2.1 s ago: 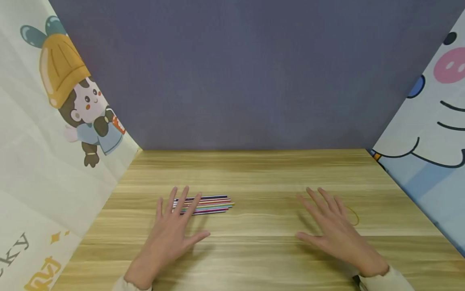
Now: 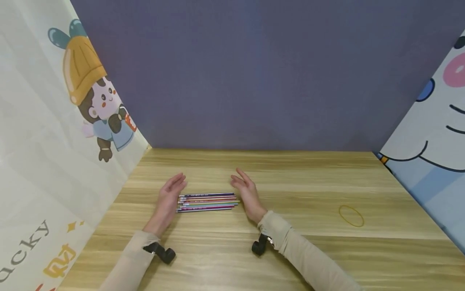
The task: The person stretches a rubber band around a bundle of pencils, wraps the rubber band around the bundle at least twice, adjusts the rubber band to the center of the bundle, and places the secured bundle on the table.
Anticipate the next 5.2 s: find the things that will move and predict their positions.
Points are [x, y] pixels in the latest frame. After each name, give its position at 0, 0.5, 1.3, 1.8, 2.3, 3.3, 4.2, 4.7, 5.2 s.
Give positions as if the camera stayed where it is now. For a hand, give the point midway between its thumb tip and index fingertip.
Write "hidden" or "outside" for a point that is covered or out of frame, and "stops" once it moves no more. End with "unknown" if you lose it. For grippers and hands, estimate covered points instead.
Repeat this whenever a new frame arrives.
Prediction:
left hand: [182, 180] [174, 179] [178, 180] [180, 180] [183, 181] [202, 202] [203, 205] [206, 206] [208, 207]
right hand: [236, 176] [226, 181] [228, 178] [232, 177] [232, 178] [227, 203] [222, 205] stops

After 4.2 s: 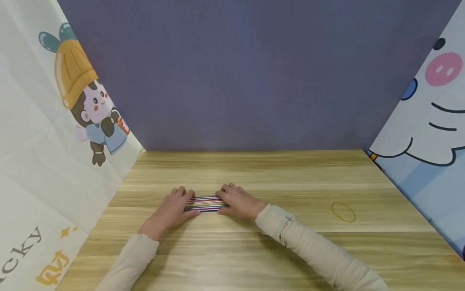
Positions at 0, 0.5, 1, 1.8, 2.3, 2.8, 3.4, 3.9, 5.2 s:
bundle of colored pencils: [206, 204] [207, 205] [207, 204] [208, 208] [211, 210] [217, 216] [228, 220] [239, 220] [243, 230]
left hand: [198, 206] [202, 207] [203, 208] [202, 215] [205, 217] [212, 228] [229, 233] [248, 234] [259, 234]
right hand: [218, 205] [217, 206] [217, 206] [220, 212] [223, 215] [232, 219] [247, 210] [248, 191] [242, 195]

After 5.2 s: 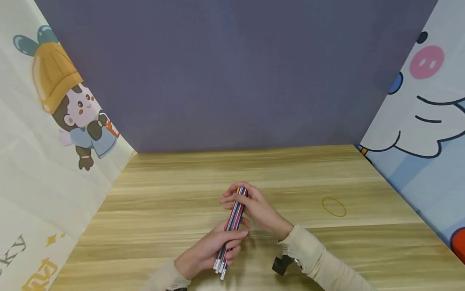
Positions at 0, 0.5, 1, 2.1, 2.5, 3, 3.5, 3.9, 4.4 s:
bundle of colored pencils: [232, 229] [231, 236] [229, 238] [229, 234] [221, 230] [211, 229] [206, 228] stops
left hand: [249, 232] [248, 238] [248, 234] [247, 233] [238, 225] [228, 221] [221, 218] stops
right hand: [232, 194] [232, 188] [231, 191] [225, 196] [236, 186] [282, 185] [324, 186] [336, 198] [345, 208]

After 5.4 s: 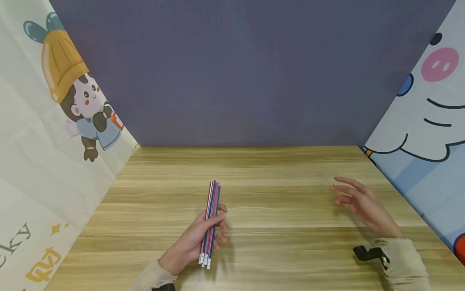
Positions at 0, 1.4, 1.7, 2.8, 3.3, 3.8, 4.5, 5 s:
yellow rubber band: [336, 198] [321, 194] [316, 196] [276, 200] [247, 196] [220, 191] [221, 200] [219, 197]
left hand: [226, 214] [224, 214] [224, 215] [225, 216] [228, 219] [231, 225] [227, 221] [223, 218]
right hand: [343, 183] [325, 189] [321, 192] [280, 201] [249, 197] [223, 194] [227, 207] [231, 201]

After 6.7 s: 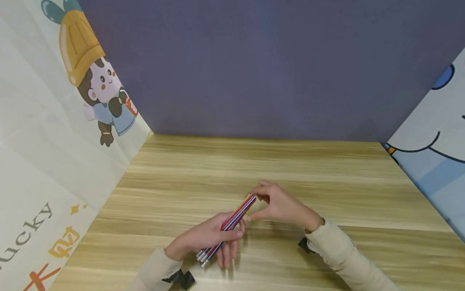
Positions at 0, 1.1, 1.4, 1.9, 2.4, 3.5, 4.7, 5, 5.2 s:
bundle of colored pencils: [227, 228] [219, 218] [221, 215] [223, 217] [225, 224] [222, 229] [237, 210] stops
yellow rubber band: [248, 206] [235, 197] [235, 197] [239, 195] [241, 206] [239, 215] [264, 208] stops
left hand: [245, 236] [238, 218] [241, 215] [243, 217] [244, 231] [230, 238] [217, 188] stops
right hand: [249, 212] [239, 221] [238, 222] [247, 201] [248, 220] [242, 206] [269, 203] [268, 203] [266, 207]

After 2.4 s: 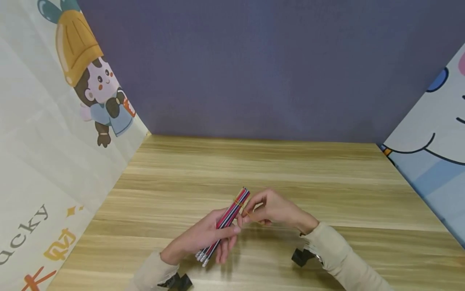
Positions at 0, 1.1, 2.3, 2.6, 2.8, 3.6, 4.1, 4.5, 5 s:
bundle of colored pencils: [223, 226] [220, 230] [236, 211] [237, 211] [238, 211] [240, 211] [242, 219] [238, 213] [244, 217]
yellow rubber band: [239, 207] [237, 216] [262, 209] [261, 208] [262, 210] [258, 211] [256, 219] [253, 213] [256, 217]
left hand: [242, 233] [228, 239] [216, 190] [214, 188] [213, 188] [217, 190] [220, 193] [215, 189] [222, 196]
right hand: [247, 221] [241, 207] [267, 204] [266, 204] [264, 208] [266, 213] [256, 221] [263, 216] [258, 219]

